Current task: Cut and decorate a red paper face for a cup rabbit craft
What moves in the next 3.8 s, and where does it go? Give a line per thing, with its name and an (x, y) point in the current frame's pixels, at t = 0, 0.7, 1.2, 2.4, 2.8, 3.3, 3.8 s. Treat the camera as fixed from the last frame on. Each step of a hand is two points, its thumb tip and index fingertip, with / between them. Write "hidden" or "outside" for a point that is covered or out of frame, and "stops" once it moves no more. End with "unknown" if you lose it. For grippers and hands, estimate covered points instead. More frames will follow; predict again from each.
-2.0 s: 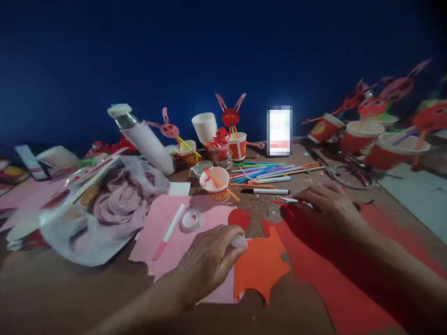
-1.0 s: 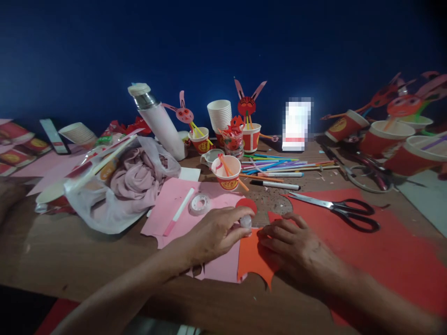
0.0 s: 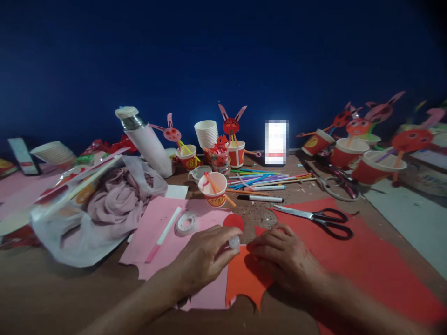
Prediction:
black and clear pen: hidden hidden hidden hidden (312, 168) (309, 171) (287, 192)
clear pen cap with black clip: hidden hidden hidden hidden hidden (294, 150) (266, 172)
left hand: (235, 250)/(243, 239) (235, 249)/(241, 245) (235, 249)/(234, 252) (235, 247)/(229, 254) (235, 247)/(228, 254) (234, 249)/(236, 247) (235, 250)/(239, 243)
right hand: (258, 259)/(250, 259) (261, 249)/(249, 247) (240, 239)/(230, 245) (339, 178)/(339, 181) (317, 178)/(319, 174) (313, 180)/(312, 184) (292, 198)/(293, 202)

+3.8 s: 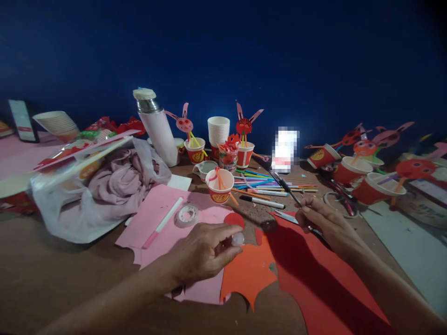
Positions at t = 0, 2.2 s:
black and clear pen: (295, 199) (328, 217)
left hand: (238, 248)/(241, 242) (214, 226)/(222, 219)
right hand: (300, 206)/(299, 210) (308, 225)/(298, 201)

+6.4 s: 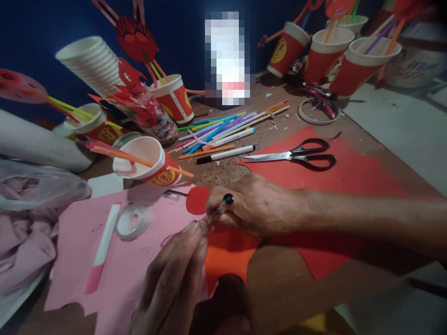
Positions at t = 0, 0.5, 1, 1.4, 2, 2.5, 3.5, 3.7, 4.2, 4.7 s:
black and clear pen: (219, 211) (233, 224) (238, 228) (242, 234) (244, 235) (245, 266) (245, 308) (249, 300) (257, 257) (248, 236)
right hand: (203, 224)/(195, 201) (216, 231)/(218, 227) (222, 235)/(223, 232) (226, 234)/(224, 236) (224, 246)/(228, 241) (224, 271)/(220, 262) (223, 287)/(227, 278) (227, 283)/(229, 277) (238, 265)/(232, 262) (232, 244)/(229, 245)

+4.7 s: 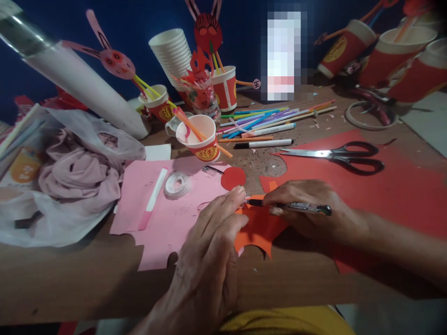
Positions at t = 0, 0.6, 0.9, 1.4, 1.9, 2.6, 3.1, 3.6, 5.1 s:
small white glue bottle: hidden hidden hidden hidden (245, 174) hidden (91, 118) (80, 55) (80, 55)
orange-red paper sheet: (258, 223) (258, 223) (258, 223) (258, 223) (258, 223) (258, 223) (258, 223) (258, 223) (258, 191)
black and clear pen: (290, 206) (282, 232) (292, 221) (292, 192) (303, 185) (313, 176) hidden hidden (274, 170)
left hand: (226, 243)/(251, 217) (225, 243)/(249, 219) (224, 243)/(248, 217) (220, 238)/(245, 218) (228, 226)/(244, 218) (181, 195)/(193, 181) (144, 162)/(141, 148) (147, 153)/(150, 147) (226, 163)/(216, 177)
right hand: (275, 208)/(268, 212) (268, 234)/(259, 231) (274, 221)/(266, 222) (283, 196)/(269, 202) (292, 188)/(278, 190) (303, 178)/(289, 175) unknown

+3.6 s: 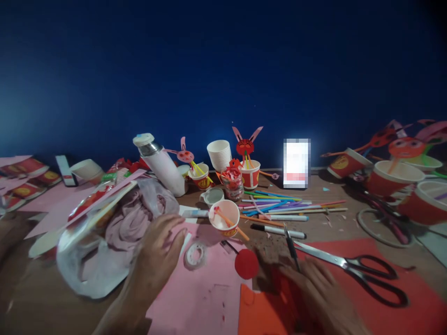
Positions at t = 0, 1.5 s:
orange-red paper sheet: (267, 313) (270, 298)
left hand: (190, 234)/(191, 225) (247, 273)/(237, 278)

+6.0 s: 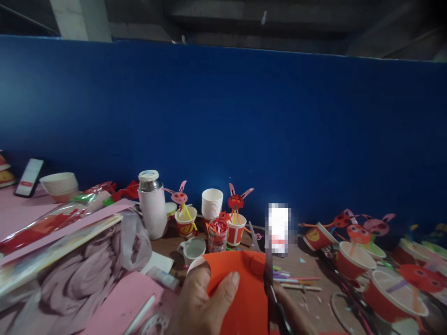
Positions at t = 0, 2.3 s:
orange-red paper sheet: (239, 293) (226, 299)
left hand: (234, 267)/(230, 266) (233, 273)/(235, 283)
right hand: (258, 287)/(241, 299) (257, 292)/(257, 331)

